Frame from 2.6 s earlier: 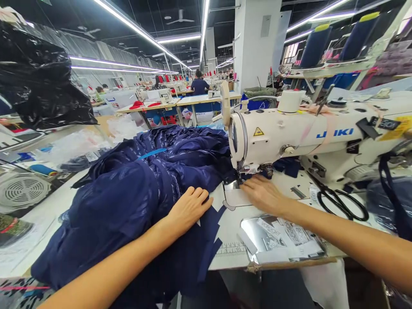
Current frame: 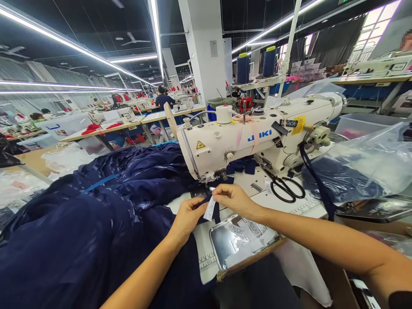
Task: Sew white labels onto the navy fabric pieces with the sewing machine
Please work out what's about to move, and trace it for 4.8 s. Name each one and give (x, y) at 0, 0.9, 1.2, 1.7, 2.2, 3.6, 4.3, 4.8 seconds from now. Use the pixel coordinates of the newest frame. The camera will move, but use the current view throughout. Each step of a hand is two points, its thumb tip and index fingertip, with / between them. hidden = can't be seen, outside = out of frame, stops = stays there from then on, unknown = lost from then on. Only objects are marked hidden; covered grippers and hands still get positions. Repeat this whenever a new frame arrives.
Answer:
navy fabric piece: (187, 240) (187, 224) (188, 220) (189, 239) (186, 246) (188, 245) (185, 245) (189, 244)
white label: (210, 209) (198, 209) hidden hidden hidden (206, 198) (207, 199) hidden
small navy fabric tab: hidden hidden hidden (246, 174) (213, 194) (215, 200) (210, 205) (211, 203)
left hand: (214, 202)/(212, 208) (202, 203)/(202, 205) (204, 195)/(206, 195) (209, 206)/(206, 211) (206, 208)/(204, 214) (208, 207)/(209, 210) (204, 213)/(203, 214) (203, 215)/(208, 216)
right hand: (213, 198)/(213, 200) (216, 199)/(216, 197) (244, 170)/(246, 167) (249, 181)/(248, 184) (220, 194)/(214, 190) (214, 198)/(214, 203) (219, 207)/(213, 205) (218, 202)/(210, 203)

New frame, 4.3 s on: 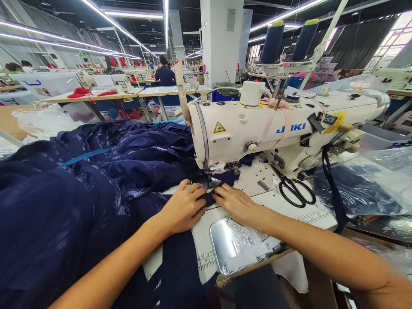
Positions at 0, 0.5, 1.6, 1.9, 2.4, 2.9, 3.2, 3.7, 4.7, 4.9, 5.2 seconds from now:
navy fabric piece: (180, 239) (184, 237) (187, 232) (187, 234) (189, 231) (186, 234) (182, 215) (187, 222) (186, 220) stops
small navy fabric tab: (211, 197) (212, 196) (214, 191) (215, 190) (216, 187) (211, 185) (206, 179) stops
left hand: (205, 207)/(203, 207) (202, 208)/(208, 209) (208, 197)/(214, 197) (209, 196)/(215, 195) (210, 191)/(215, 191) (200, 194)/(207, 190) (185, 183)/(194, 177) (208, 186)/(208, 187) (202, 192)/(212, 191) (201, 191)/(211, 190) (198, 188)/(209, 186)
right hand: (222, 201)/(213, 198) (221, 196)/(211, 195) (223, 185)/(212, 184) (224, 185)/(212, 183) (223, 181)/(212, 180) (221, 183)/(213, 179) (215, 198)/(212, 186) (218, 188)/(212, 188) (220, 190)/(213, 189) (219, 191)/(212, 188) (215, 196)/(211, 185)

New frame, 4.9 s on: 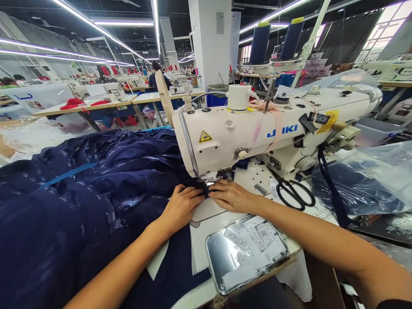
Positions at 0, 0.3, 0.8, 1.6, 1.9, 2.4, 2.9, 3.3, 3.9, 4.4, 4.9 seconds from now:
navy fabric piece: (179, 236) (179, 233) (179, 233) (181, 231) (180, 230) (181, 229) (168, 183) hidden hidden hidden hidden
navy fabric piece: hidden hidden hidden hidden hidden hidden (173, 241) (177, 254) (183, 229) (196, 231) (191, 234)
white label: hidden hidden hidden hidden hidden hidden hidden hidden hidden (231, 225) (221, 217)
left hand: (196, 201)/(206, 199) (193, 198)/(205, 195) (199, 195)/(199, 194) (194, 192)/(199, 183) (195, 190)/(199, 184) (196, 187)/(198, 181) (166, 227)/(181, 222) (170, 248)/(185, 248) (224, 212)/(227, 217) (233, 211)/(228, 217) (231, 217)/(226, 219)
right hand: (214, 200)/(207, 197) (211, 205)/(206, 193) (210, 199)/(206, 185) (213, 201)/(216, 197) (210, 206)/(213, 196) (209, 201)/(211, 192) (221, 189)/(216, 183) (228, 200)/(224, 196) (232, 231)/(232, 233) (238, 210)/(242, 209) (222, 207)/(226, 206)

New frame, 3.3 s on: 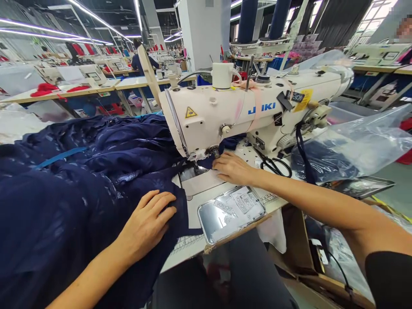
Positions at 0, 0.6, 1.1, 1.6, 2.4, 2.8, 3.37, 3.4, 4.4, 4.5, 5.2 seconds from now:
navy fabric piece: (171, 219) (174, 197) (185, 197) (181, 200) (174, 189) (171, 197) (165, 196) stops
white label: hidden hidden (215, 191) (207, 186) hidden hidden hidden hidden hidden hidden (194, 177)
small navy fabric tab: hidden hidden hidden hidden hidden (215, 167) (212, 170) (211, 170) (216, 161) (210, 165) (203, 180)
left hand: (164, 214)/(177, 214) (210, 182)/(213, 186) (217, 180)/(213, 187) (215, 185)/(211, 188) (200, 179)/(199, 186) (197, 184)/(196, 190) (197, 187)/(194, 192) (196, 187)/(194, 192) (195, 187)/(192, 192) (195, 186)/(192, 192) (198, 184)/(198, 183)
right hand: (216, 176)/(212, 173) (218, 200)/(218, 201) (221, 179)/(225, 178) (208, 178)/(212, 177) (233, 143)/(230, 146) (224, 171)/(221, 171) (217, 183)/(223, 183) (217, 183)/(222, 184) (219, 170)/(222, 176) (214, 170)/(217, 176) (202, 176)/(203, 179)

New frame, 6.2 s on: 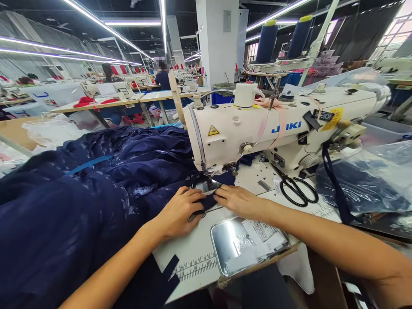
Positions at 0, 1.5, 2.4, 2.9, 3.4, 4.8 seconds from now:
navy fabric piece: (180, 204) (185, 201) (183, 183) (185, 183) (185, 184) (184, 180)
small navy fabric tab: (210, 201) (217, 189) (205, 183) (209, 183) stops
left hand: (203, 213)/(204, 213) (214, 194)/(218, 194) (187, 187)/(196, 182) (207, 189)/(209, 189) (209, 192)/(211, 194) (199, 189)/(209, 186)
right hand: (222, 201)/(216, 201) (222, 182)/(212, 182) (219, 194)/(212, 189) (220, 190)/(213, 192) (219, 190)/(213, 192) (216, 198)/(212, 184)

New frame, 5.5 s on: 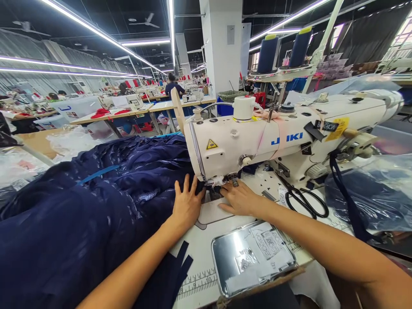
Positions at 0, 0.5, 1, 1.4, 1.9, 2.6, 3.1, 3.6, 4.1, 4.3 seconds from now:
bundle of navy fabric tied with blue strip: (93, 197) (93, 197) (93, 197) (93, 197) (93, 197) (60, 256) (49, 249) (27, 258) (57, 226) (78, 209)
navy fabric piece: (185, 189) (185, 185) (186, 185) (187, 184) (184, 186) (168, 214) hidden hidden hidden hidden
left hand: (199, 198)/(205, 189) (200, 192)/(207, 186) (201, 191)/(207, 183) (202, 188)/(207, 183) (198, 198)/(204, 191) (106, 241)/(139, 209) (68, 301)/(77, 304) outside/(124, 294) (152, 267)/(162, 243) (151, 238)/(157, 219)
right hand: (219, 206)/(220, 194) (221, 202)/(222, 200) (217, 207)/(219, 200) (216, 207)/(217, 198) (227, 197)/(225, 191) (220, 212)/(216, 214) (136, 245)/(145, 212) (140, 216)/(150, 192) (154, 179)/(160, 168) (153, 177)/(158, 167)

